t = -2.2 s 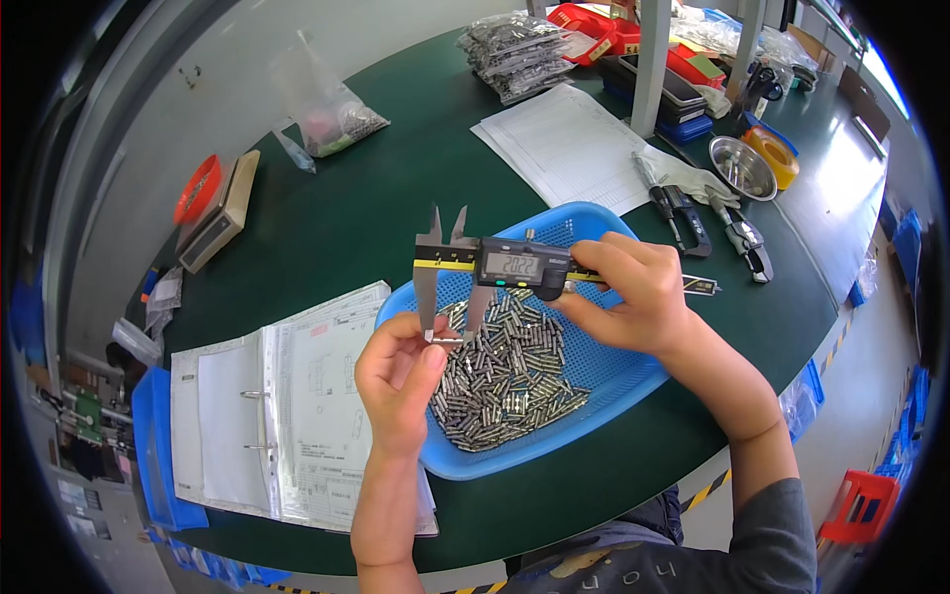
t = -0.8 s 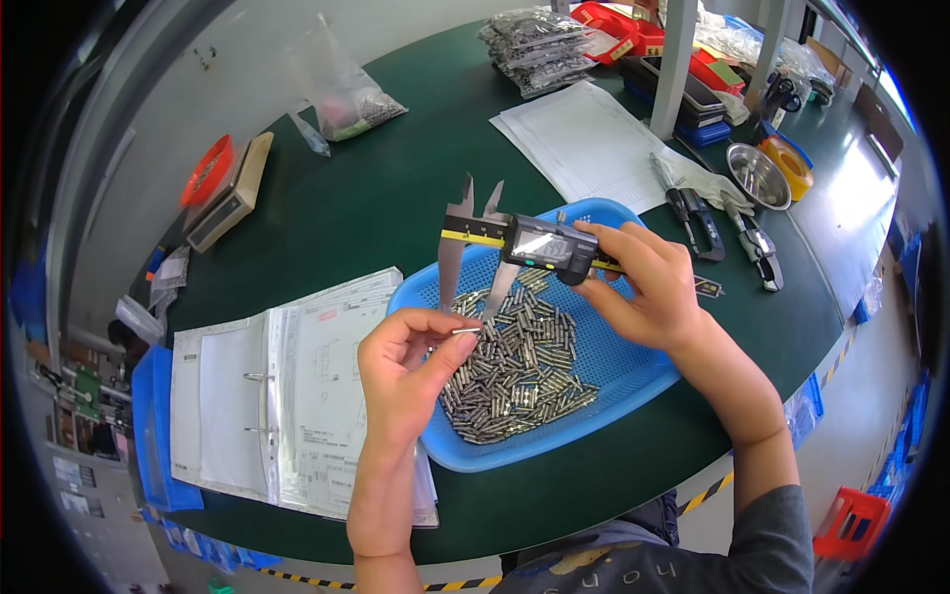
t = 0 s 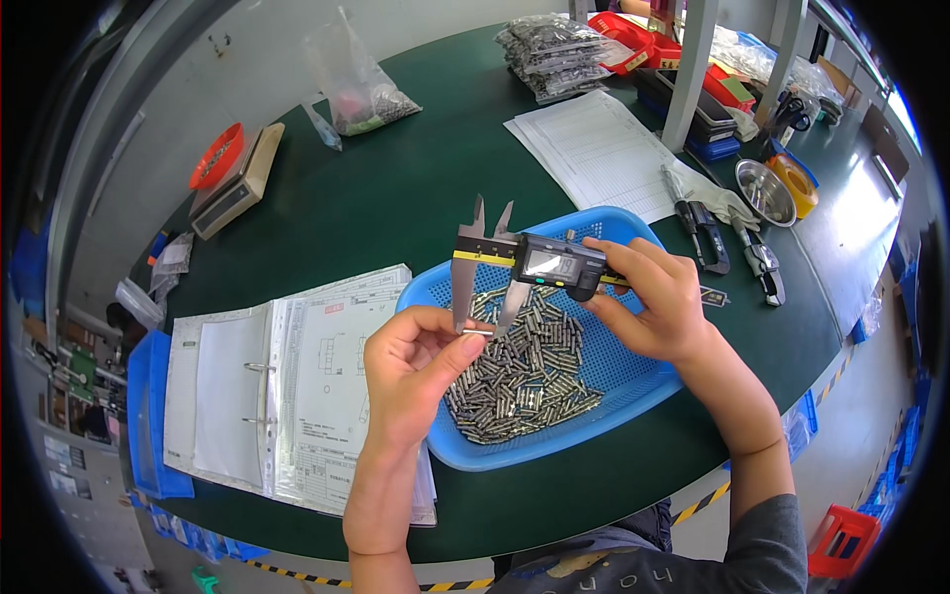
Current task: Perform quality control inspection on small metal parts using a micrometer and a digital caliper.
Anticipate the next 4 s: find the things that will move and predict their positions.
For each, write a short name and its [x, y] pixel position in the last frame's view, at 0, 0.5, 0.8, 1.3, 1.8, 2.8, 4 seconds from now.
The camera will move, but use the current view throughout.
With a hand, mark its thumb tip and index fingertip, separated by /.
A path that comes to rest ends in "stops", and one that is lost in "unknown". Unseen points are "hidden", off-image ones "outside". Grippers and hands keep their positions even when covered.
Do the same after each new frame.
digital caliper: [555, 264] [550, 266] [550, 265] [560, 237] [555, 258] [548, 267] [549, 244]
left hand: [478, 340]/[467, 324] [473, 342]/[463, 328] [485, 367]/[473, 340] [453, 366]/[456, 367] [467, 338]/[464, 322] [471, 341]/[451, 298] [453, 383]/[455, 370]
right hand: [590, 299]/[595, 246] [588, 300]/[609, 267] [589, 299]/[607, 265] [595, 279]/[607, 245] [594, 292]/[605, 253] [587, 302]/[604, 267] [586, 286]/[602, 246]

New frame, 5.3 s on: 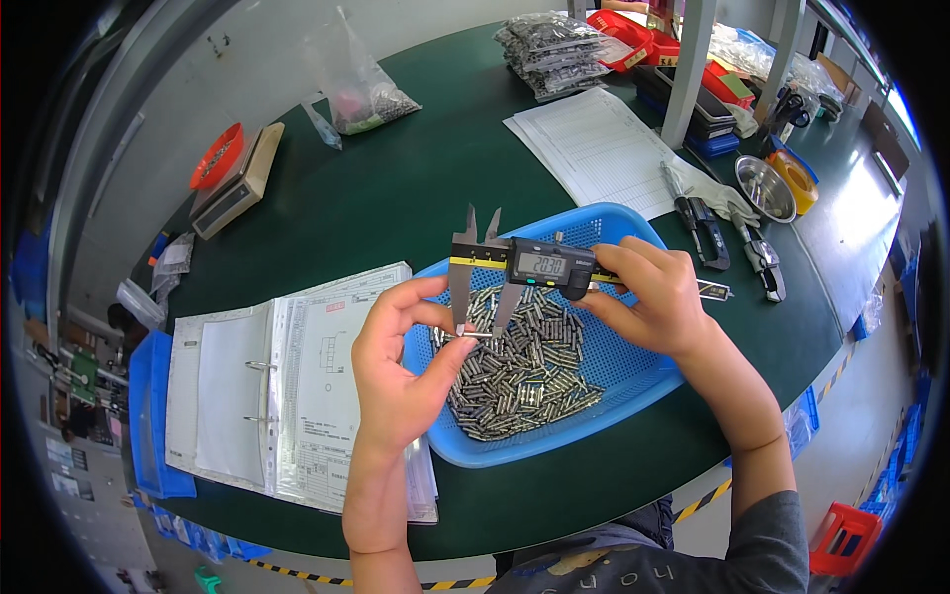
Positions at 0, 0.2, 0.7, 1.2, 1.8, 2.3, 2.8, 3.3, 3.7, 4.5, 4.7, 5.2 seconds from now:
digital caliper: [545, 266] [544, 266] [539, 262] [548, 238] [564, 233] [563, 251] [554, 254] [540, 260] [536, 263] [604, 207] [607, 207] [595, 221]
small metal pin: hidden hidden hidden hidden [480, 320] [476, 322] [473, 322] [470, 328] [471, 328] [550, 253] [554, 255] [539, 271]
right hand: [583, 301]/[598, 260] [581, 305]/[599, 265] [582, 302]/[600, 263] [587, 280]/[603, 243] [596, 275]/[613, 236] [591, 290]/[606, 246] [587, 293]/[607, 255] [584, 299]/[604, 266] [583, 301]/[601, 269] [625, 253]/[635, 224] [627, 251]/[636, 223] [623, 264]/[627, 230]

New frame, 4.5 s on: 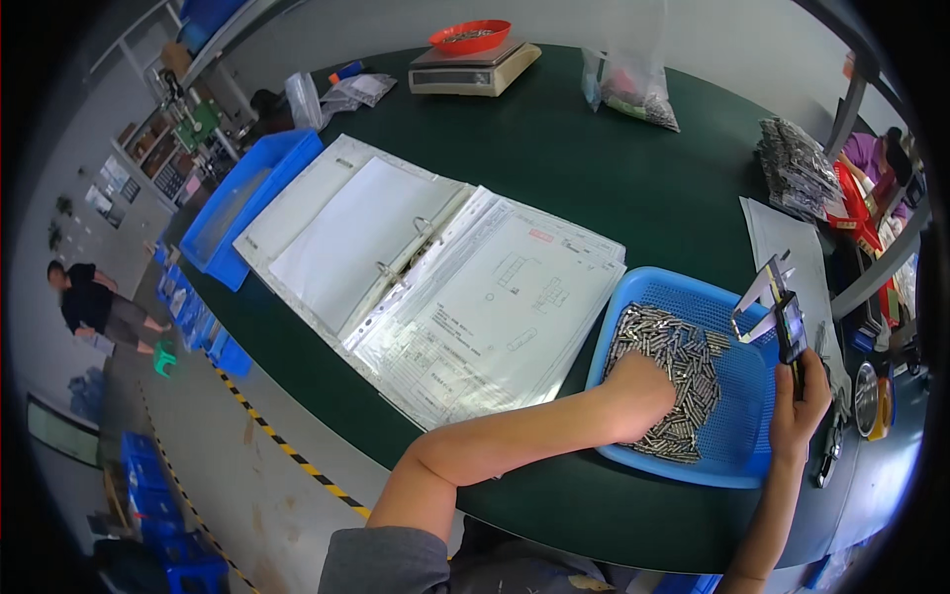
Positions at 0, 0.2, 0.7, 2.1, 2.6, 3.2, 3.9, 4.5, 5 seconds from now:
digital caliper: [791, 324] [792, 325] [778, 329] [766, 329] [757, 333] [752, 332] [745, 332] [747, 325] [753, 319]
small metal pin: [736, 327] [736, 330] [718, 334] hidden hidden hidden hidden hidden hidden
left hand: [633, 413]/[634, 409] [643, 408]/[648, 402] [636, 414]/[646, 405] [680, 362]/[688, 353] [686, 343]/[695, 301] [689, 346]/[698, 289] [681, 346]/[691, 287] [637, 420]/[645, 402] [631, 420]/[634, 415]
right hand: [783, 366]/[800, 351] [784, 366]/[800, 351] [775, 373]/[791, 352] [766, 372]/[786, 349] [759, 376]/[781, 355] unknown

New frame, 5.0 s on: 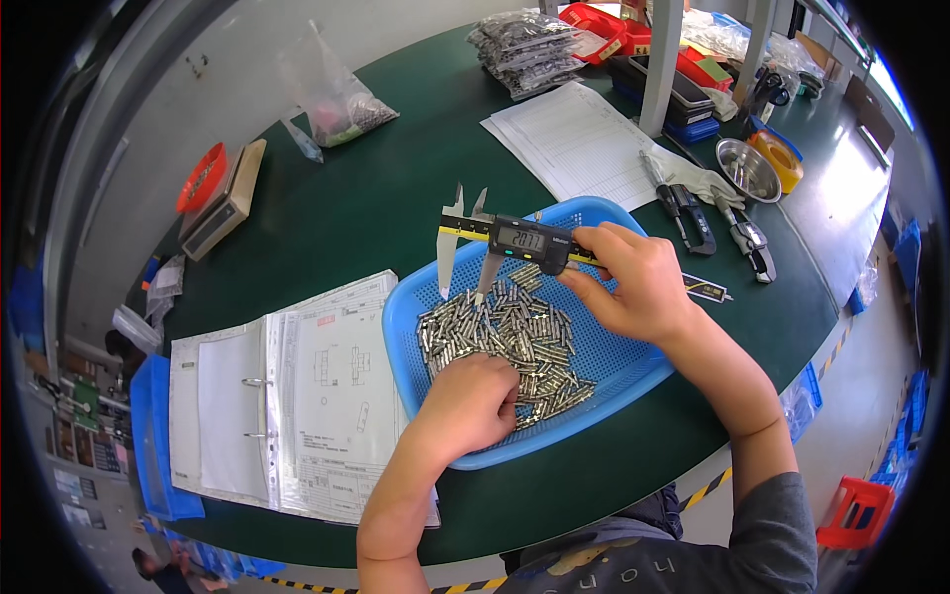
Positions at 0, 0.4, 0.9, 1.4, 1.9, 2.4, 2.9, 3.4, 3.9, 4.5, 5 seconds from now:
digital caliper: [525, 241] [527, 241] [523, 258] [522, 259] [525, 262] [548, 246] [549, 247] [525, 264] [536, 257] [548, 249] [550, 239]
small metal pin: hidden [481, 330] [463, 320] [464, 324] [467, 330] [484, 318] [484, 320] [468, 331] hidden hidden hidden
left hand: [507, 403]/[503, 398] [480, 343]/[473, 336] [458, 329]/[433, 304] [456, 330]/[428, 294] [468, 339]/[453, 305] [487, 327]/[475, 316] [495, 336]/[482, 315] [482, 346]/[470, 321] [521, 411]/[511, 397] [513, 410]/[513, 400] [521, 350]/[512, 344]
right hand: [572, 277]/[580, 243] [570, 277]/[582, 243] [570, 291]/[579, 257] [569, 290]/[581, 256] [570, 296]/[587, 261] [584, 280]/[592, 251] [583, 284]/[588, 252] [570, 296]/[584, 264] unknown

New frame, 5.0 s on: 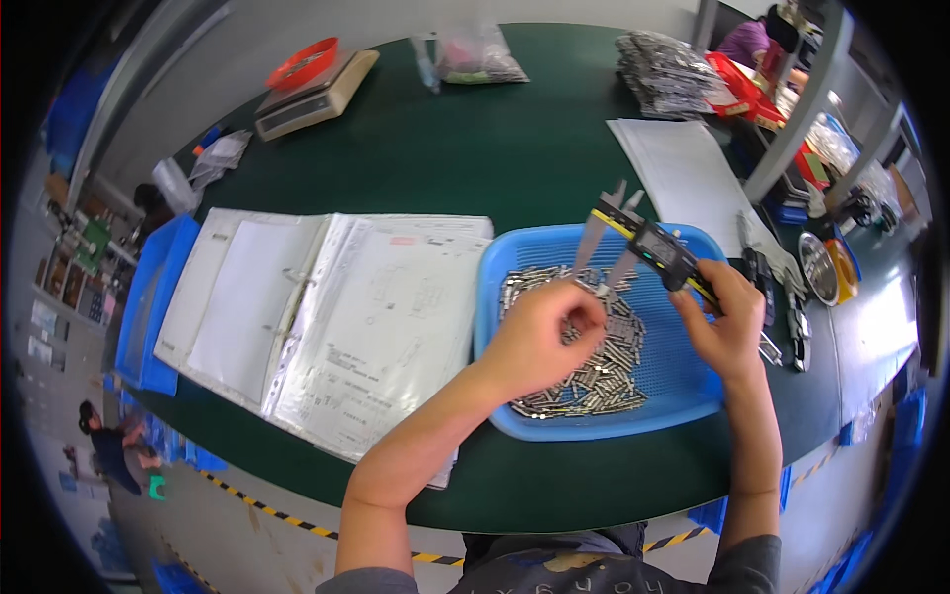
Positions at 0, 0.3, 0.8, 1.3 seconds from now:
digital caliper: [661, 251] [662, 246] [649, 258] [642, 259]
left hand: [597, 341]/[593, 333] [565, 293]/[551, 263] [561, 294]/[547, 258] [559, 294]/[542, 260]

